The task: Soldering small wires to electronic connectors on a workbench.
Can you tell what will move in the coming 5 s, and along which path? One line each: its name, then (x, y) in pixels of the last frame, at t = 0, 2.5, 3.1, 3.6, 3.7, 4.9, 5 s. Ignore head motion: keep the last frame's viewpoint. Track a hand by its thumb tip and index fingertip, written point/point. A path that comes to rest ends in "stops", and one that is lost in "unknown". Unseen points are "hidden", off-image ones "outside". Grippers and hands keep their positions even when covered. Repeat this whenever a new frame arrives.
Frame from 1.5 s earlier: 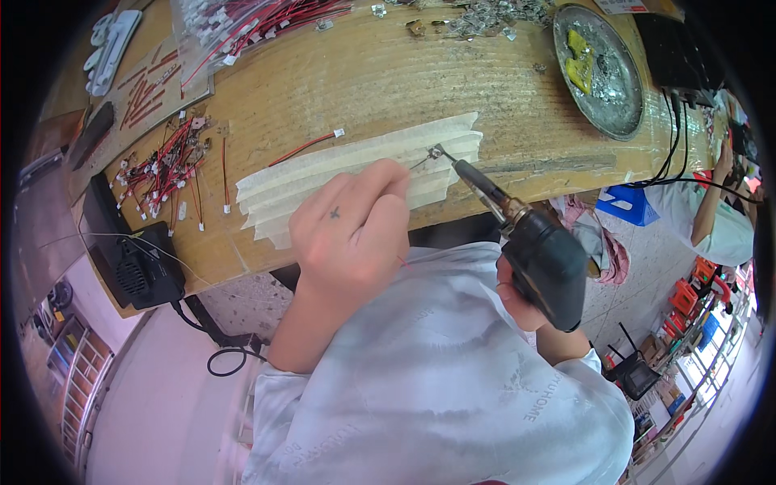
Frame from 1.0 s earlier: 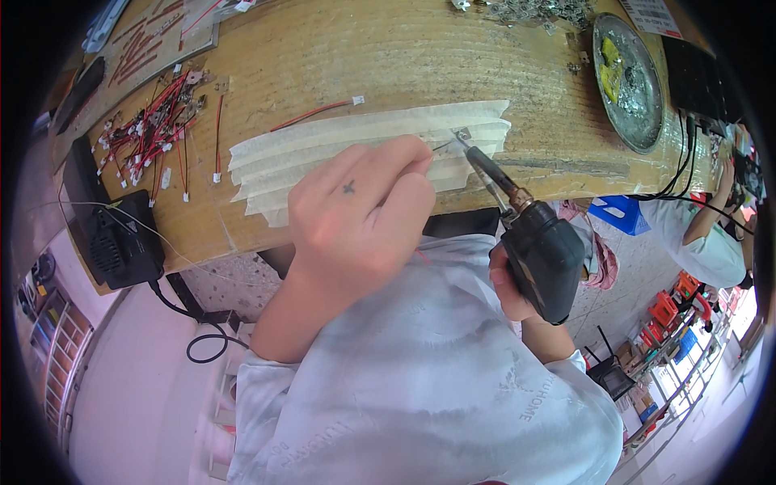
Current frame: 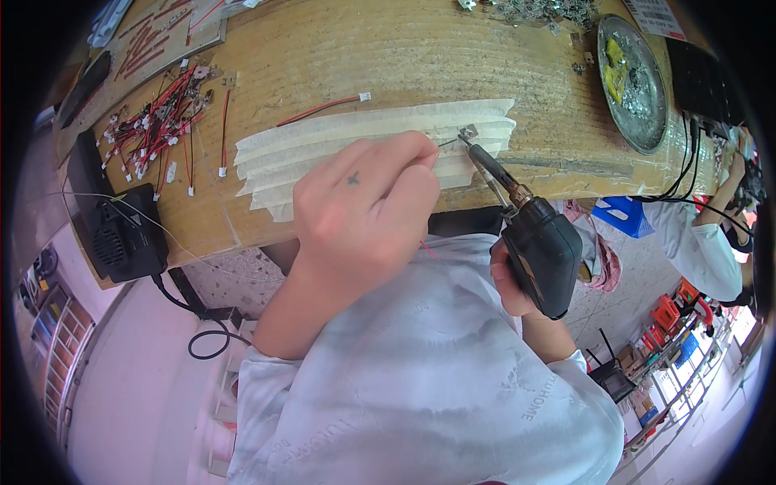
black soldering gun: (540, 249) (538, 244) (540, 256) (685, 195) (660, 136) (657, 131) (652, 124)
red and black wire with white plug: (441, 145) (441, 145) (441, 144) (439, 141) (438, 141) (399, 165) (322, 187)
left hand: (419, 157)/(404, 181) (418, 155)/(402, 181) (418, 156)/(402, 182) (408, 171)/(407, 173) (410, 164)/(406, 173) (397, 157)/(372, 156) (326, 154)/(275, 155)
right hand: (487, 273)/(490, 250) (486, 275)/(493, 257) (490, 288)/(498, 259) (613, 252)/(618, 133) (607, 212)/(595, 100) (614, 216)/(593, 91) (614, 212)/(592, 92)

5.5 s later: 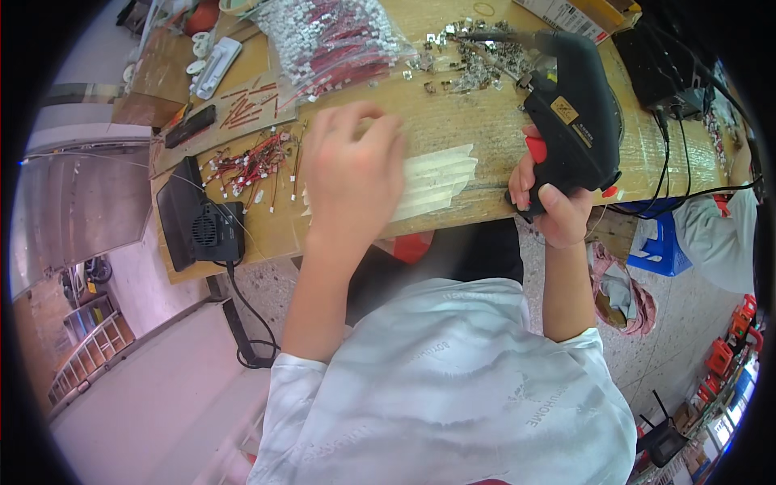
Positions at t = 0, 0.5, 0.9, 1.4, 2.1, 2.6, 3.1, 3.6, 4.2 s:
black soldering gun: (570, 119) (570, 118) (571, 112) (579, 110) (572, 103) (570, 103) (544, 104) (448, 163) (462, 179)
flat square metal contact plate: hidden hidden hidden hidden hidden hidden hidden (348, 235) (410, 263)
metal contact with spring: hidden hidden hidden hidden hidden hidden hidden (350, 236) (413, 264)
left hand: (394, 139)/(392, 127) (426, 90)/(418, 89) (425, 90)/(415, 87) (425, 86)/(424, 83) (411, 166)/(415, 157) (408, 168)/(410, 156) (413, 177)/(410, 164) (346, 246)/(331, 234) (401, 271)/(394, 261)
right hand: (536, 192)/(525, 126) (541, 187)/(527, 122) (547, 176)/(530, 119) (547, 174)/(535, 118) (538, 162)/(528, 112) (536, 159)/(529, 111) (511, 168)/(513, 121) (502, 201)/(476, 145) (510, 231)/(507, 205)

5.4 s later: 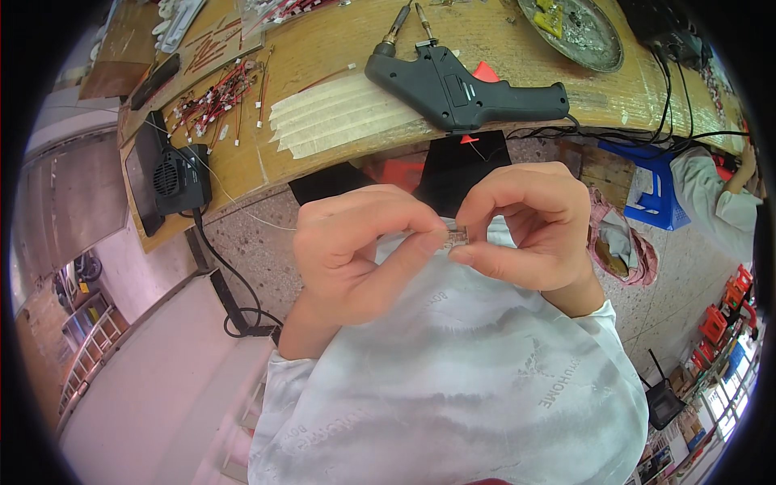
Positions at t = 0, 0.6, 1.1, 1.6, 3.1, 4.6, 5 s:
flat square metal contact plate: (453, 234) (456, 239) (449, 233) (449, 227) (442, 206) (445, 206) (436, 204)
metal contact with spring: (461, 235) (464, 240) (457, 234) (454, 230) (449, 211) (455, 210) (440, 206)
left hand: (430, 232)/(431, 223) (434, 234)/(429, 223) (430, 232)/(425, 216) (432, 225)/(427, 212) (428, 207)/(419, 193) (428, 211)/(424, 195) (424, 213)/(434, 189)
right hand: (457, 249)/(461, 220) (453, 252)/(463, 223) (452, 251)/(454, 217) (445, 237)/(449, 215) (450, 227)/(453, 194) (450, 220)/(463, 204) (454, 219)/(452, 203)

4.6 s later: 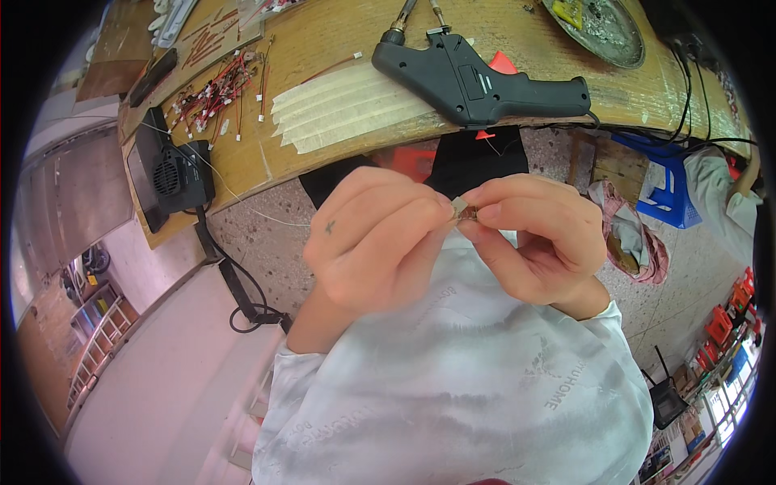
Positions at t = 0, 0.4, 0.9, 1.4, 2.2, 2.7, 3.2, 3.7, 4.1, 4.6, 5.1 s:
black soldering gun: (461, 82) (461, 82) (461, 82) (461, 82) (461, 82) (461, 82) (461, 82) (467, 108) (614, 36) (630, 38) (626, 33)
flat square metal contact plate: (460, 211) (449, 206) (448, 182) (459, 202) (349, 103) (357, 92) stops
metal contact with spring: (469, 213) (454, 208) (452, 177) (474, 191) (424, 198) (401, 201) (375, 205) (298, 145) (327, 121) (365, 94) (402, 71)
left hand: (441, 212)/(437, 199) (436, 213)/(447, 190) (428, 191)/(428, 176) (444, 202)/(442, 190) (343, 122)/(340, 114) (404, 232)/(410, 215) (373, 202)/(362, 196) (299, 149)/(290, 143) (381, 94)/(387, 82) (379, 92)/(385, 78) (339, 112)/(338, 96)
right hand: (464, 224)/(479, 209) (468, 221)/(467, 206) (470, 207)/(460, 190) (477, 213)/(486, 194) (441, 198)/(438, 190) (420, 242)/(426, 225) (530, 146)/(523, 94) (529, 128)/(506, 68) (571, 100)/(543, 31) (581, 96)/(552, 27) (579, 97)/(548, 29)

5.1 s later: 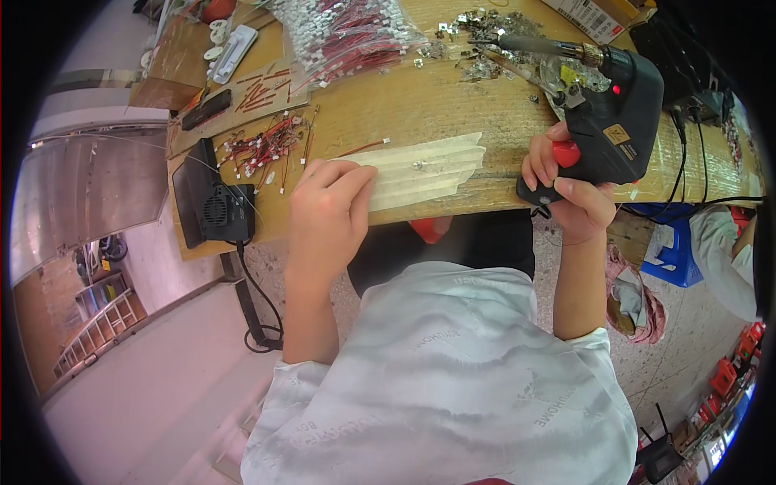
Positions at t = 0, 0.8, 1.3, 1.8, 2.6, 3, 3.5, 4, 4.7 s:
black soldering gun: (609, 126) (605, 122) (598, 117) (596, 117) (598, 118) (590, 107) (644, 160) (651, 228) (600, 149)
red and black wire with white plug: (364, 147) (364, 147) (364, 147) (364, 147) (364, 147) (370, 163) (381, 193) (432, 257) (456, 201)
left hand: (368, 185)/(369, 171) (382, 171)/(383, 165) (386, 165)/(387, 157) (393, 167)/(395, 154) (360, 155)/(360, 138) (367, 146)/(379, 133) (337, 212)/(334, 202) (364, 276)/(373, 257) (403, 213)/(418, 219)
right hand: (562, 188)/(544, 124) (561, 183)/(540, 121) (556, 180)/(537, 121) (554, 181)/(533, 122) (558, 182)/(531, 124) (553, 168)/(533, 117) (575, 188)/(570, 130) (505, 275)/(539, 216) (482, 208)/(515, 112)

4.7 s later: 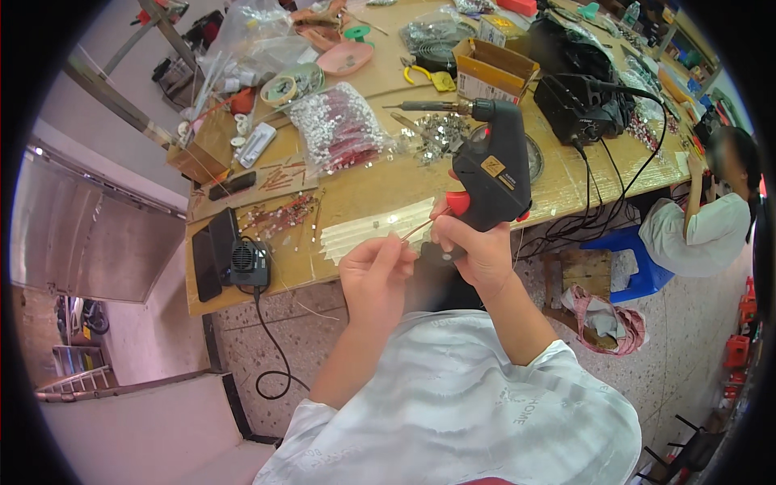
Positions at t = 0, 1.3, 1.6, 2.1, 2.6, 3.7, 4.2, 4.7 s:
black soldering gun: (493, 172) (486, 182) (487, 202) (464, 219) (508, 245) (498, 244) (500, 234) (496, 232)
red and black wire with white plug: (418, 228) (436, 262) (423, 262) (407, 256) (368, 244) (368, 239) stops
left hand: (387, 237)/(396, 240) (429, 271)/(429, 269) (429, 271)/(409, 279) (399, 256)/(378, 269) (367, 250)/(359, 255) stops
right hand: (434, 227)/(444, 170) (438, 249)/(443, 209) (432, 258)/(438, 223) (416, 266)/(415, 248) (466, 276)/(466, 259) (473, 265)/(473, 246) (472, 251)/(473, 243) (473, 257)/(476, 241)

